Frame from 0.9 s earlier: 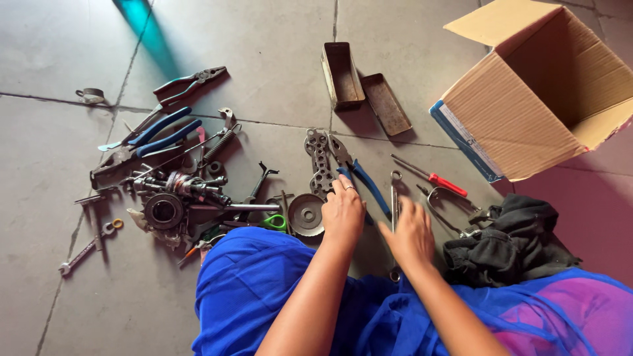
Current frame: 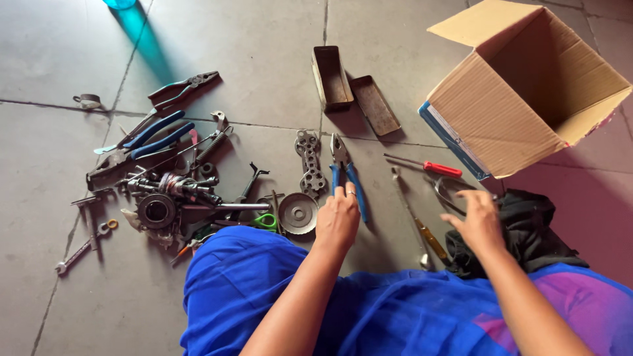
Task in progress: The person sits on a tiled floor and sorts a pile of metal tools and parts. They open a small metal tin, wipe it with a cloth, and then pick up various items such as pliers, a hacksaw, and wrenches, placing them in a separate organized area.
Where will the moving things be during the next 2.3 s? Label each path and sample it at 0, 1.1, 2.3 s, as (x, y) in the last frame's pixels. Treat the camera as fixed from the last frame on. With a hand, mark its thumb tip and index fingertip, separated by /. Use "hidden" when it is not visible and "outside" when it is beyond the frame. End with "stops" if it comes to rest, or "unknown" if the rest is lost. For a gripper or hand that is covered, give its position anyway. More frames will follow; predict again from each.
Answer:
red-handled screwdriver: (424, 165) (435, 163) (375, 158)
yellow-handled screwdriver: (428, 237) (428, 237) (368, 167)
curved metal wire clamp: (450, 196) (481, 216) (481, 216)
left hand: (348, 203)/(346, 191) (369, 215)/(372, 202) (370, 216)/(371, 201)
right hand: (443, 218)/(458, 195) (450, 180)/(449, 159) (375, 163)/(384, 167)

